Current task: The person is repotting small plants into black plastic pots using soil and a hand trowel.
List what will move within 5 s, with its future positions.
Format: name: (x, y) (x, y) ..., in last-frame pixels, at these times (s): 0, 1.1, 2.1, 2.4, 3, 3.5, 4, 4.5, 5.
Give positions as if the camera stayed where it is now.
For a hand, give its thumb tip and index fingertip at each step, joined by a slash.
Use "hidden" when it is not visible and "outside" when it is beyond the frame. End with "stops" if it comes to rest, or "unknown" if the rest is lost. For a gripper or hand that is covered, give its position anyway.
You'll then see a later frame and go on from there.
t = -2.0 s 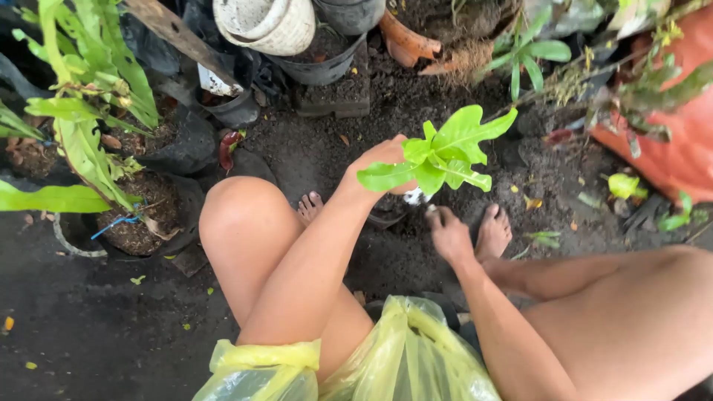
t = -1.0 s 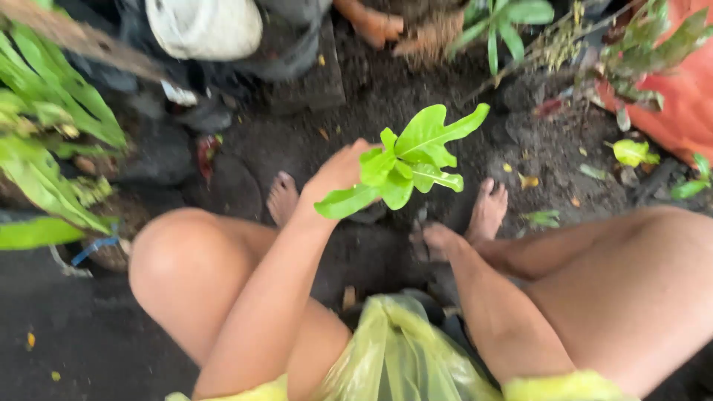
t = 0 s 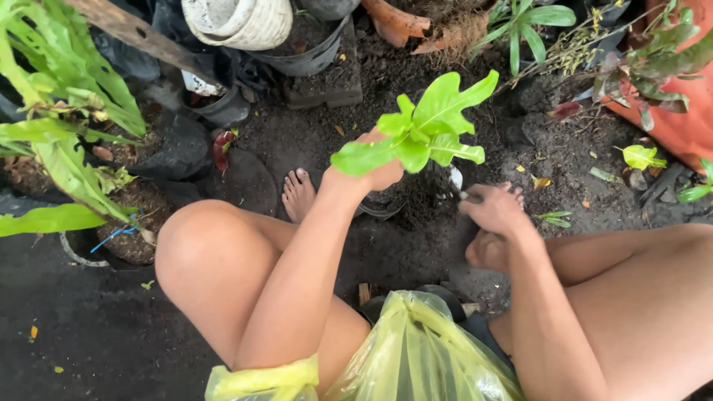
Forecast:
green lobed-leaf plant: (418, 136) (458, 180) stops
small black plastic pot: (381, 198) (384, 185) (382, 177) (385, 179) (384, 185) (381, 181) stops
hand trowel: (452, 182) hidden hidden (417, 158) (395, 170) (414, 159) (437, 147) (404, 167) hidden
left hand: (394, 149)/(389, 158) (366, 200)/(358, 173) (389, 202)/(369, 167) (399, 197)/(359, 163) (391, 204)/(359, 163) (393, 206)/(361, 164) (394, 205)/(372, 167) (417, 215)/(375, 168) (396, 190)/(364, 158)
right hand: (460, 201)/(467, 196) (495, 210)/(495, 200) (450, 227)/(447, 219) (463, 201)/(469, 186) (450, 215)/(460, 198) (442, 214)/(450, 203) (433, 208)/(440, 202) (433, 208)/(436, 208) (450, 223)/(452, 223)

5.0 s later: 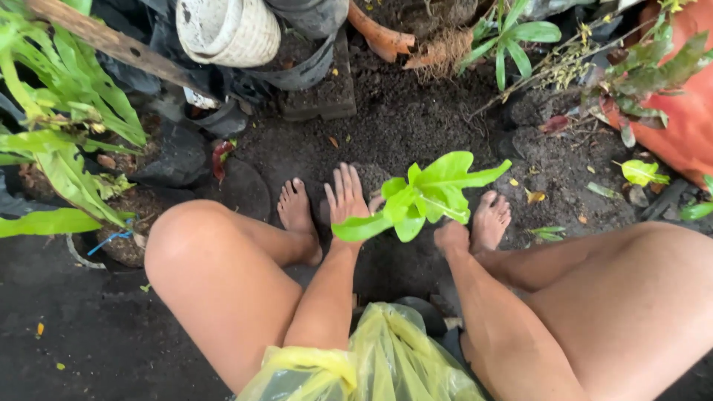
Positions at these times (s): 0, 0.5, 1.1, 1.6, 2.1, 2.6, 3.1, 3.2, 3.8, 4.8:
green lobed-leaf plant: (421, 197) (421, 197) (421, 197) (421, 197) (421, 197) (421, 197) (421, 197) (421, 197) (421, 197) (332, 154)
small black plastic pot: (365, 187) (368, 189) (367, 190) (367, 182) (371, 188) (373, 186) (373, 183) (374, 188) (374, 194) (342, 204)
hand trowel: hidden hidden (416, 228) (422, 153) (422, 178) stops
left hand: (384, 198)/(352, 167) (381, 202)/(350, 171) (355, 211)/(339, 189) (382, 214)/(366, 183) (380, 227)/(370, 171) (381, 214)/(368, 164) (382, 219)/(369, 166) (383, 220)/(369, 165) (384, 227)/(365, 176) (311, 180)/(313, 194)
right hand: (444, 231)/(446, 230) (479, 181)/(491, 188) (430, 236)/(453, 229) (429, 206)/(462, 179) (368, 203)/(379, 170) (381, 196)/(376, 166) (384, 204)/(377, 168) (387, 214)/(377, 169) (383, 201)/(370, 171) (367, 176)/(368, 163)

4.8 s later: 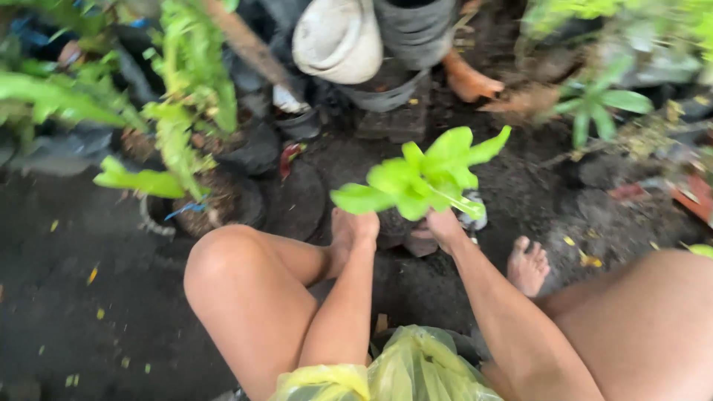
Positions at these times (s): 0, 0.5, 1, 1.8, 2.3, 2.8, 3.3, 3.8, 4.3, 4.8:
green lobed-leaf plant: (423, 178) (259, 138) (237, 126) stops
small black plastic pot: (397, 225) (299, 209) (283, 184) stops
hand trowel: (472, 216) (472, 216) (472, 216) (472, 216) (472, 216) (472, 216) (495, 205) (432, 217) (483, 181) (457, 231)
small black plastic pot: (414, 13) hidden hidden outside outside (444, 167) (421, 194) (437, 86) (452, 131) (420, 209)
left hand: (372, 196)/(368, 209) (259, 201)/(264, 206) (315, 212)/(312, 218) (443, 16)/outside outside (426, 155)/(418, 159) (406, 197)/(398, 191) (400, 96)/(406, 85) (427, 140)/(417, 134) (414, 219)/(390, 197)
right hand: (425, 204)/(427, 193) (303, 178)/(305, 182) (319, 262)/(314, 248) (529, 143)/(537, 120) (489, 84)/(487, 64) (498, 179)/(502, 188) (484, 241)/(497, 237) (444, 245)/(449, 241) (480, 216)/(492, 212) (475, 253)/(479, 251)

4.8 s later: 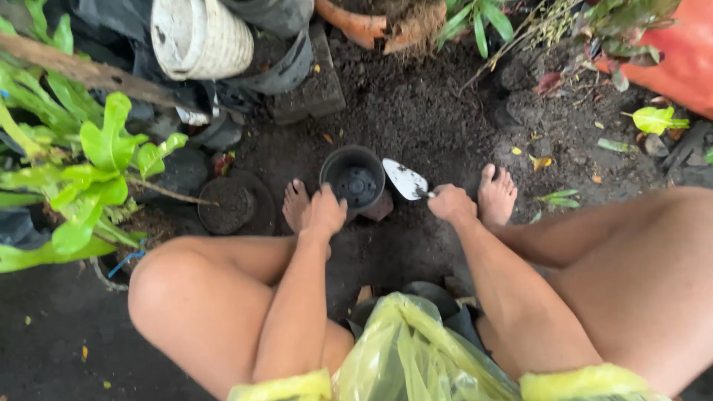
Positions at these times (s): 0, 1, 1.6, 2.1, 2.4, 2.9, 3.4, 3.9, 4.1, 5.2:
hand trowel: (410, 184) (476, 167) (426, 177) (431, 186) (424, 171) (399, 154) (466, 170) (420, 192) (418, 174) (402, 170)
small black plastic pot: (353, 180) (365, 171) (365, 168) (364, 172) (359, 175) (356, 184) (351, 177) stops
left hand: (342, 194)/(317, 180) (391, 175)/(343, 143) (392, 175)/(345, 142) (390, 176)/(342, 149) (347, 168)/(329, 148) (324, 182)/(323, 174) (321, 187)/(316, 173) (338, 178)/(315, 172) (329, 178)/(316, 172) (326, 175)/(319, 169)
right hand: (432, 200)/(437, 195) (471, 199)/(502, 162) (421, 180)/(432, 177) (427, 202)/(438, 196) (420, 192)/(428, 183) (397, 195)/(406, 179) (445, 197)/(459, 195) (418, 216)/(426, 209) (417, 211)/(424, 201) (403, 206)/(410, 195)

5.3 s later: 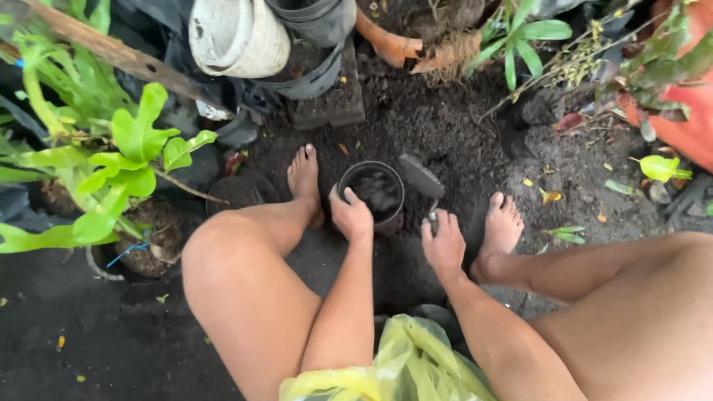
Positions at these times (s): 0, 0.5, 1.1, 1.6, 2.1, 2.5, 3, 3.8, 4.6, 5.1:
hand trowel: (424, 184) (434, 209) (429, 184) (444, 176) (444, 200) stops
small black plastic pot: (371, 193) (375, 195) (369, 201) (370, 198) (370, 196) (372, 198) (386, 198) stops
red and green croton plant: (644, 87) (644, 87) (644, 87) (644, 87) (644, 87) (644, 87) (644, 87) (644, 87) (638, 66) outside
left hand: (346, 188)/(337, 184) (353, 205)/(339, 203) (346, 205)/(337, 205) (347, 211)/(339, 203) (353, 212)/(342, 204) (347, 213)/(339, 205) (427, 127)/(418, 123) (592, 144)/(571, 147) (544, 140)/(530, 127) (634, 97)/outside
right hand: (427, 224)/(434, 216) (422, 237)/(435, 223) (431, 225)/(438, 210) (429, 221)/(446, 206) (356, 192)/(360, 199) (356, 214)/(363, 214) (449, 151)/(462, 151) (548, 177)/(548, 184) (587, 131)/(591, 137) outside

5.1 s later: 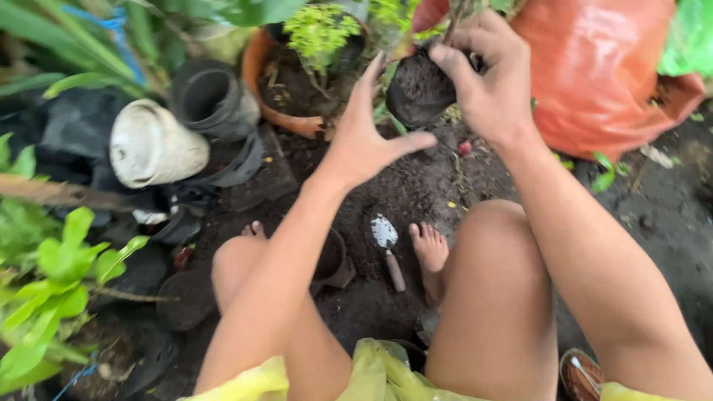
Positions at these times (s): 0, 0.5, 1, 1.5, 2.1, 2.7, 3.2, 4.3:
small black plastic pot: (328, 256) (328, 256) (328, 256) (328, 256) (307, 275) (316, 259) stops
red and green croton plant: (437, 39) (307, 60) (336, 127) (255, 203) (321, 249) (308, 247) (309, 253) (313, 265)
left hand: (428, 141)/(379, 63) (342, 141)/(285, 106) (328, 215)/(309, 176) (296, 276)/(278, 248) (313, 281)/(303, 279) (314, 275)/(308, 272) (292, 289)/(301, 254) (290, 315)/(269, 297)
right hand: (439, 57)/(440, 57) (328, 153)/(327, 110) (311, 220)/(340, 145) (308, 278)/(304, 229) (311, 279)/(302, 269) (395, 253)/(397, 225) (389, 262)/(401, 264) (399, 275)/(411, 268)

